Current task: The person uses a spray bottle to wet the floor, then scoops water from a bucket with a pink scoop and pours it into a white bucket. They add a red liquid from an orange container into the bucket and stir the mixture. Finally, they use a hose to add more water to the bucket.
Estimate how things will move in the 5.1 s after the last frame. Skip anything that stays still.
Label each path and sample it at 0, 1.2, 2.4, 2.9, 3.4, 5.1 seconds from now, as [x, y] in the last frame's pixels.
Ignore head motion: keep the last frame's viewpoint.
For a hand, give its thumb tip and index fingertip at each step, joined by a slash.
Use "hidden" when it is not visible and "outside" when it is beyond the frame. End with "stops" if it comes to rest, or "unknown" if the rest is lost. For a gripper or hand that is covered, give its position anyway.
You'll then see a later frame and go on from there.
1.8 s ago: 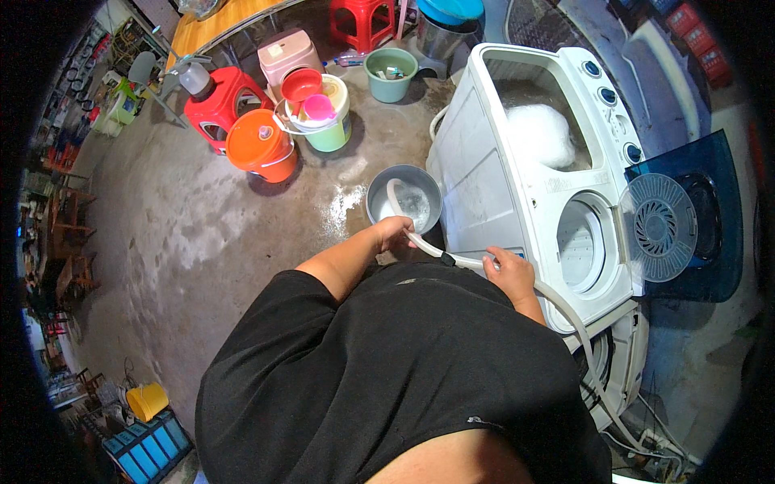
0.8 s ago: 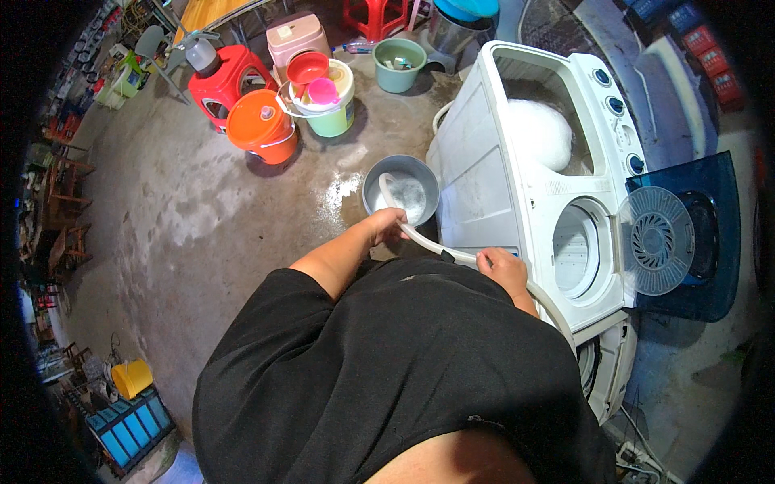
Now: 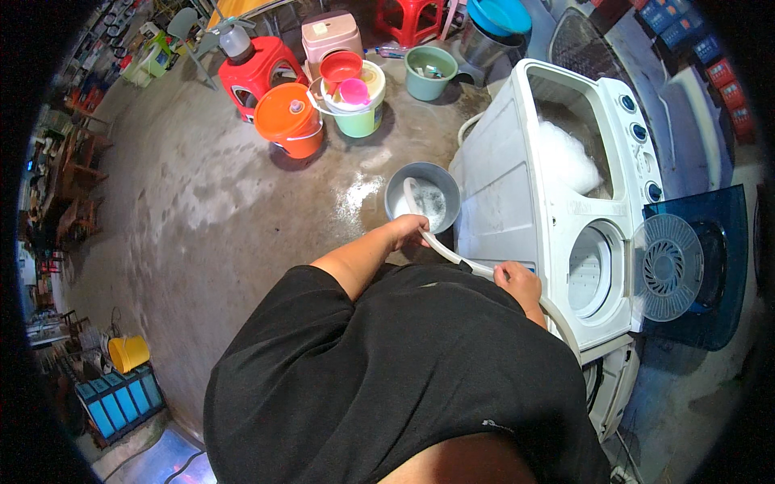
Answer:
white water hose: [483, 271] [481, 272] [467, 268] [526, 300] [512, 301] [551, 261]
left hand: [426, 227]/[430, 233] [424, 228]/[430, 235] [413, 224]/[417, 229] [410, 193]/[405, 198] [433, 182]/[432, 189] [576, 170]/[573, 147]
right hand: [499, 268]/[501, 270] [496, 268]/[501, 274] [490, 265]/[494, 276] [520, 277]/[522, 282] [626, 458]/[623, 456] [581, 428]/[591, 426]

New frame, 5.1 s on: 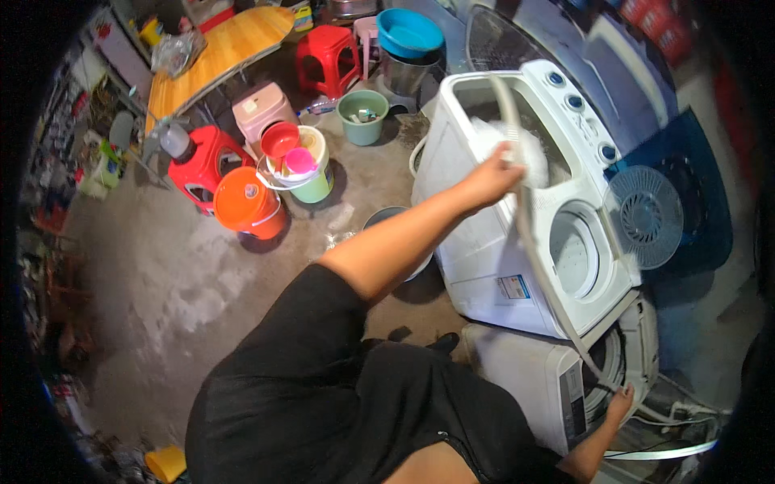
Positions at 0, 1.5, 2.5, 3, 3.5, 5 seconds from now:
orange lidded container with spout: [249, 203] [249, 203] [249, 203] [226, 190] [212, 187] [230, 176]
left hand: [526, 172]/[516, 150] [214, 332]/[220, 334] [221, 291]/[223, 292] [218, 285]/[222, 285] [228, 283]/[232, 285] [205, 245]/[216, 245]
right hand: [623, 389]/[631, 383] [272, 211]/[282, 220] [286, 206]/[283, 210] [260, 178]/[263, 183] [225, 195]/[227, 197] [196, 146]/[200, 149]

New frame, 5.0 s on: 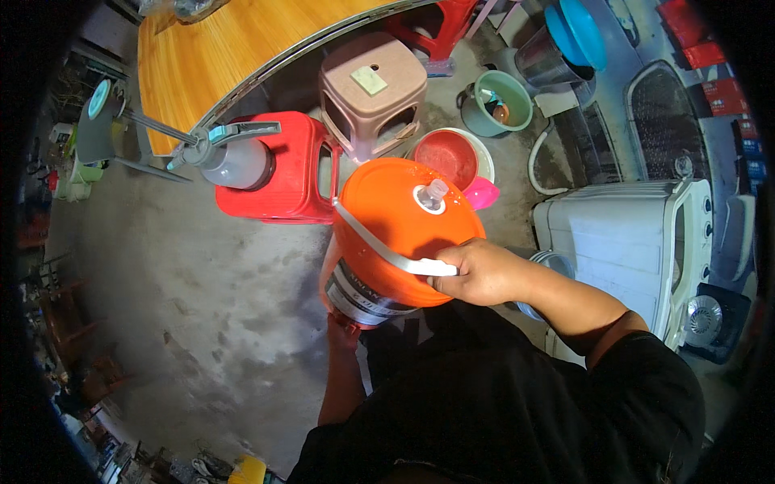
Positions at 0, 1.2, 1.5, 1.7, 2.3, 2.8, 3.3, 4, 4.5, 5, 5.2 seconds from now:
orange lidded container with spout: [397, 242] [387, 250] [382, 255] [380, 254] [384, 252] [379, 255] [381, 252] stops
left hand: [327, 313]/[342, 308] [323, 331]/[323, 330] [316, 335]/[315, 339] [311, 333]/[309, 337] [318, 333]/[314, 336] [318, 329]/[316, 330] [320, 322]/[317, 325] [323, 317]/[320, 320] [324, 320]/[322, 323] stops
right hand: [437, 284]/[439, 282] [448, 239]/[444, 240] [451, 237]/[444, 237] [456, 236]/[446, 235] [458, 231]/[450, 230] [435, 231]/[432, 231] [425, 233]/[426, 234] stops

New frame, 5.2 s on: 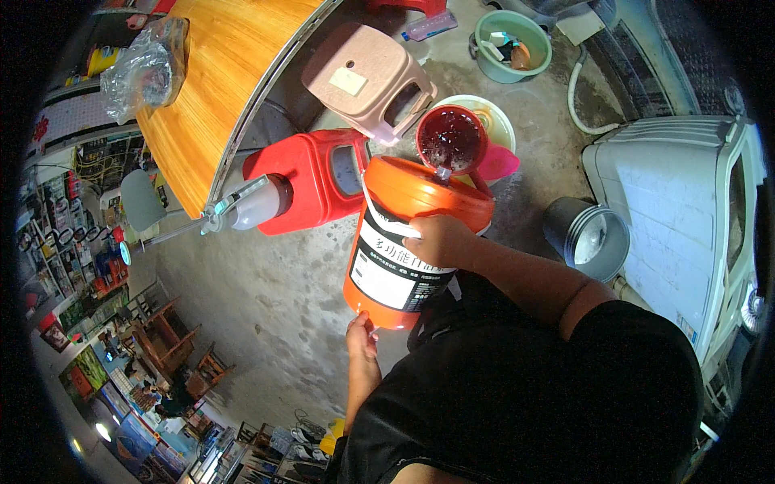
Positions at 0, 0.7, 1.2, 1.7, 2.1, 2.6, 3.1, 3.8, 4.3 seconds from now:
left hand: [365, 312]/[363, 314] [364, 314]/[364, 315] [367, 311]/[368, 311] [370, 310]/[371, 309] [371, 308]/[373, 307] [375, 308]/[377, 309] [376, 308]/[380, 307] [376, 307]/[381, 306] [378, 297]/[389, 296]
right hand: [408, 240]/[418, 239] [409, 242]/[418, 240] [409, 249]/[421, 246] [410, 253]/[421, 249] [411, 248]/[423, 248] [411, 248]/[424, 249] [411, 249]/[425, 249] [411, 250]/[426, 249] [413, 264]/[424, 260]

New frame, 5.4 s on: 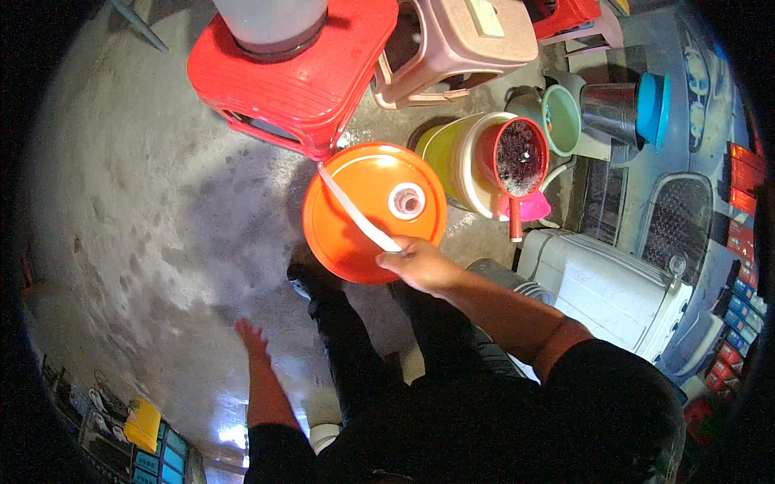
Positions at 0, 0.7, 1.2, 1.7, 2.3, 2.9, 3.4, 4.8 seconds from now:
orange lidded container with spout: [374, 213] [376, 196] stops
red plastic scoop: [515, 157] [516, 157] [495, 154] [520, 174] [563, 294] [525, 346] [531, 356] [516, 310]
left hand: [240, 320]/[238, 319] [307, 361]/[297, 354] [313, 357]/[306, 352] [281, 358]/[280, 348] [282, 339]/[278, 325] [383, 352]/[374, 339] [398, 350]/[389, 335] [357, 345]/[345, 330]
right hand: [376, 258]/[372, 253] [499, 230]/[518, 218] [472, 213]/[472, 208] [491, 241]/[488, 240] [521, 341]/[520, 334] [492, 368]/[489, 369] [498, 380]/[495, 381] [495, 323]/[491, 324]

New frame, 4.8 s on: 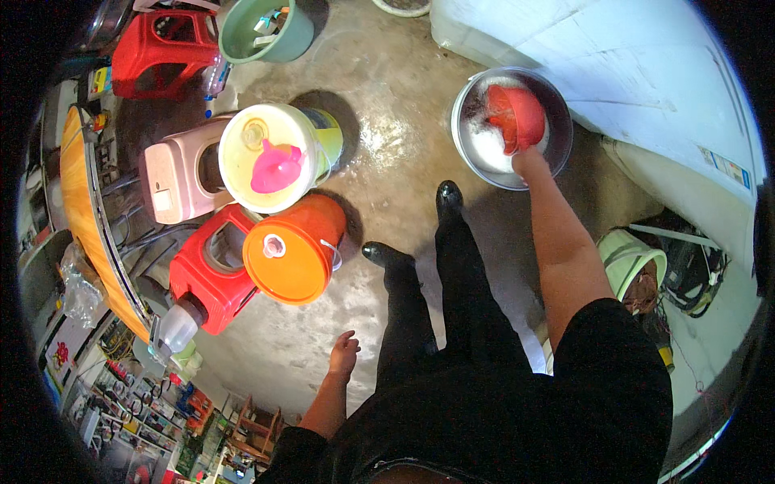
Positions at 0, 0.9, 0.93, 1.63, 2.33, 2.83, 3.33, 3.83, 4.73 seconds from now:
red plastic scoop: [516, 117] [561, 131] [565, 132] [539, 111] [511, 117] [503, 130] [508, 133] [566, 147] [570, 143]
left hand: [355, 341]/[353, 332] [374, 310]/[374, 301] [373, 310]/[373, 301] [336, 310]/[337, 302] [368, 324]/[369, 318] [371, 326]/[375, 320] [359, 315]/[362, 309] [349, 311]/[350, 305] [355, 319]/[357, 311]
right hand: [518, 158]/[524, 156] [560, 202]/[566, 191] [564, 204]/[570, 192] [564, 178]/[573, 153] [515, 147]/[521, 145] [505, 158]/[507, 165] [529, 184]/[532, 189] [558, 214]/[563, 210] [558, 214]/[570, 204]

